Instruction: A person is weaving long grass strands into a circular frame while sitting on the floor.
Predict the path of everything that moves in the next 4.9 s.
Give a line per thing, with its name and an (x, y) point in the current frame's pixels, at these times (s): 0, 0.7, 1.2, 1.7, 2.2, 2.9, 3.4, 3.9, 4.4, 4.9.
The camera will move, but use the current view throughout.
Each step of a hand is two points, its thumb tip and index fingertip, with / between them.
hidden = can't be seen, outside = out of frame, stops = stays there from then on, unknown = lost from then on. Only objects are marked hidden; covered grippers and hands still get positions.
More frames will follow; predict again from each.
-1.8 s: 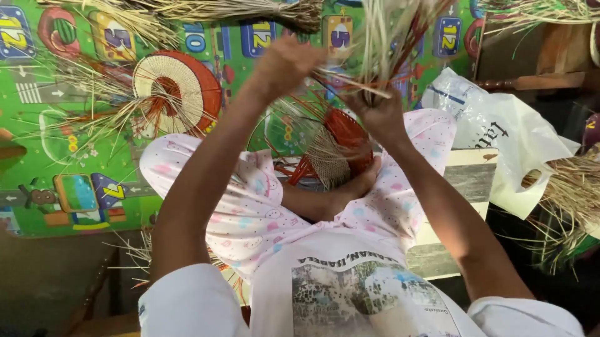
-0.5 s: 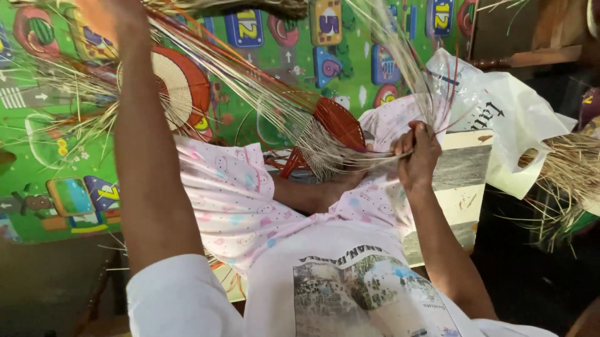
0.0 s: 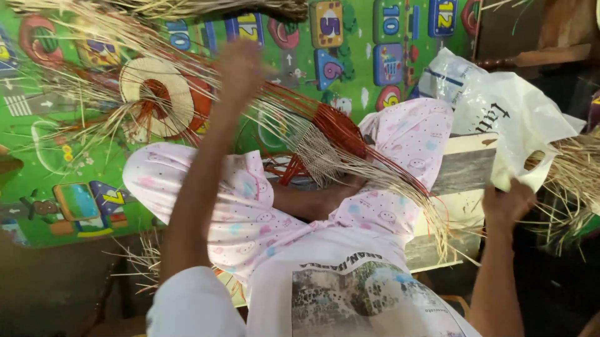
left hand: (286, 76)/(282, 78) (306, 103)/(304, 98) (319, 113)/(319, 105) (314, 100)/(314, 104) (314, 97)/(314, 94) (307, 104)/(301, 104) (310, 107)/(302, 107) (319, 112)/(320, 108) (296, 163)/(297, 167) (271, 158)/(268, 160)
right hand: (492, 183)/(511, 176) (349, 86)/(348, 86) (318, 96)/(321, 103) (317, 110)/(320, 109) (324, 72)/(321, 79) (309, 98)/(323, 111) (305, 59)/(304, 70) unknown

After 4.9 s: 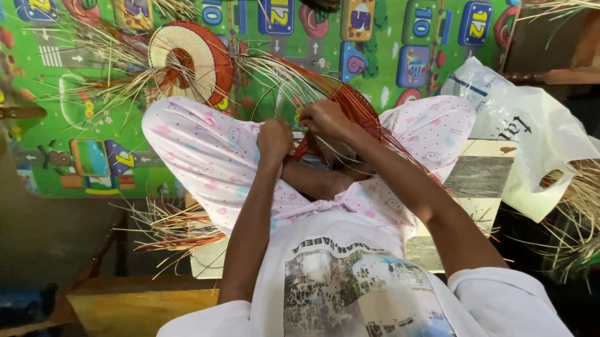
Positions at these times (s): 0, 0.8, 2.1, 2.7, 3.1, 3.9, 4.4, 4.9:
left hand: (286, 129)/(282, 132) (305, 157)/(305, 156) (341, 204)/(317, 194) (353, 206)/(332, 191) (302, 138)/(300, 132) (281, 118)/(275, 121) (291, 120)/(282, 107) (271, 143)/(261, 146)
right hand: (302, 126)/(298, 124) (299, 119)/(299, 120) (372, 116)/(372, 115) (369, 122)/(367, 125) (372, 131)/(370, 112) (364, 114)/(363, 104) (365, 112)/(359, 106) (360, 107)/(358, 103)

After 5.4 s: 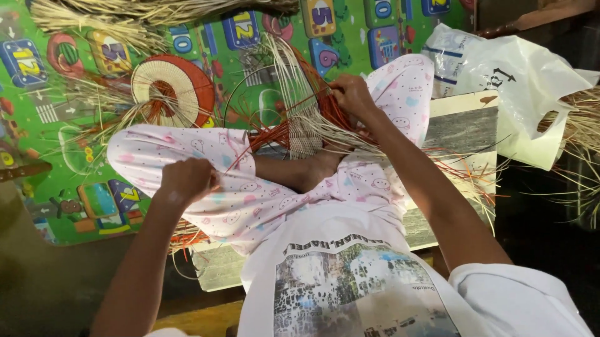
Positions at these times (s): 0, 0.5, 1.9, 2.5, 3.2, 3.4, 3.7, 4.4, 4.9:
left hand: (219, 181)/(212, 183) (281, 127)/(277, 125) (269, 119)/(273, 126) (277, 128)/(265, 134) (294, 127)/(268, 130) (295, 130)/(268, 129) (295, 133)/(278, 131) (289, 128)/(274, 121) (288, 136)/(272, 127)
right hand: (333, 94)/(329, 89) (338, 111)/(336, 111) (303, 112)/(306, 120) (380, 124)/(390, 115) (410, 83)/(410, 74) (355, 113)/(353, 109) (331, 115)/(332, 113) (364, 127)/(358, 119) (355, 122)/(357, 122)

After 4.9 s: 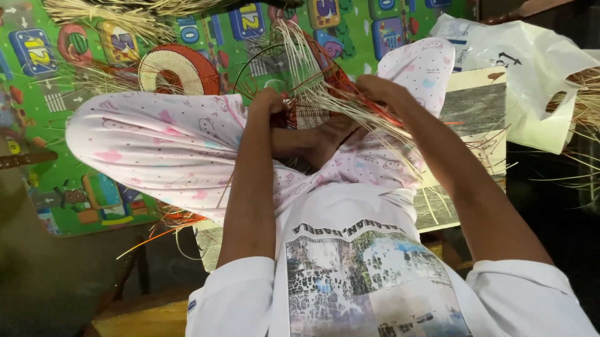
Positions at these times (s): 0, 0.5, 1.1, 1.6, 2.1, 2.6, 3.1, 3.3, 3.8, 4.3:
red and cream grass weaving on a circular frame: (307, 94) (308, 93) (305, 96) (300, 92) (305, 90) (297, 79) (300, 87) (303, 85) (302, 84) (298, 80)
left hand: (291, 110)/(274, 103) (292, 108)/(273, 103) (297, 108)/(272, 108) (294, 108)/(271, 102) (294, 108)/(273, 108) (274, 90)/(273, 97) (276, 103)/(279, 107) stops
right hand: (358, 99)/(360, 101) (378, 117)/(385, 115) (463, 96)/(460, 91) (439, 117)/(436, 120) (449, 156)/(443, 156) (424, 158)/(419, 156) (427, 168)/(426, 169) (459, 150)/(475, 146) (344, 73)/(333, 59) (317, 55)/(312, 50)

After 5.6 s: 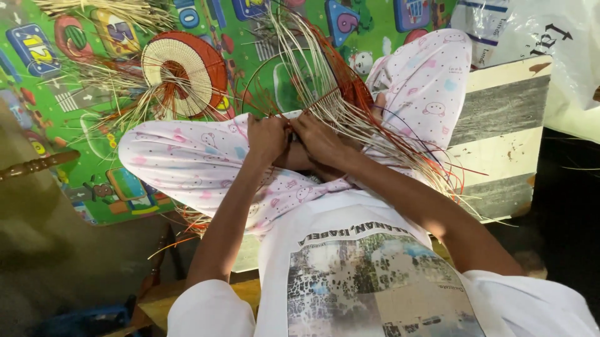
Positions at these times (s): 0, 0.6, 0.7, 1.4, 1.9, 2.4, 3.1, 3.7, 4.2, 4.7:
red and cream grass weaving on a circular frame: (319, 105) (326, 109) (323, 106) (317, 103) (315, 98) (320, 103) (322, 94) (320, 94) (328, 90) (323, 102)
left hand: (286, 130)/(287, 129) (222, 107)/(214, 114) (192, 108)/(187, 109) (225, 218)/(225, 228) (241, 198)/(236, 208) (278, 99)/(274, 99) (304, 105)/(300, 105) (304, 107)/(301, 109) (320, 80)/(327, 68) unknown
right hand: (300, 135)/(289, 124) (305, 140)/(296, 130) (307, 135)/(297, 133) (301, 139)/(288, 121) (290, 83)/(292, 83) (348, 72)/(347, 73) (317, 118)/(317, 115) (307, 62)/(321, 67) (280, 37)/(272, 45) (337, 98)/(336, 86)

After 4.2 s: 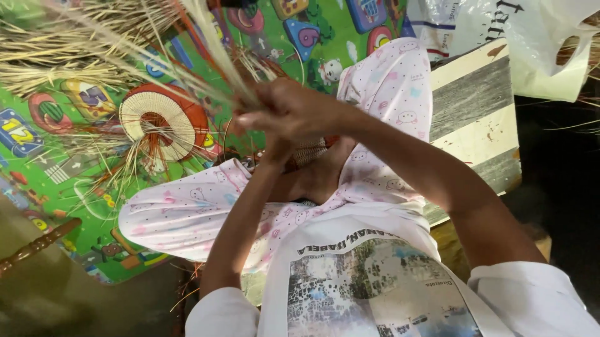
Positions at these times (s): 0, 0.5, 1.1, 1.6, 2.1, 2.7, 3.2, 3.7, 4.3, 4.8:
right hand: (245, 118)/(239, 122) (315, 126)/(311, 116) (290, 136)/(284, 107) (293, 138)/(295, 133) (298, 137)/(294, 131) (286, 126)/(292, 123) (288, 126)/(295, 124) (286, 121)/(291, 114) (309, 131)/(310, 132) (299, 131)/(307, 130)

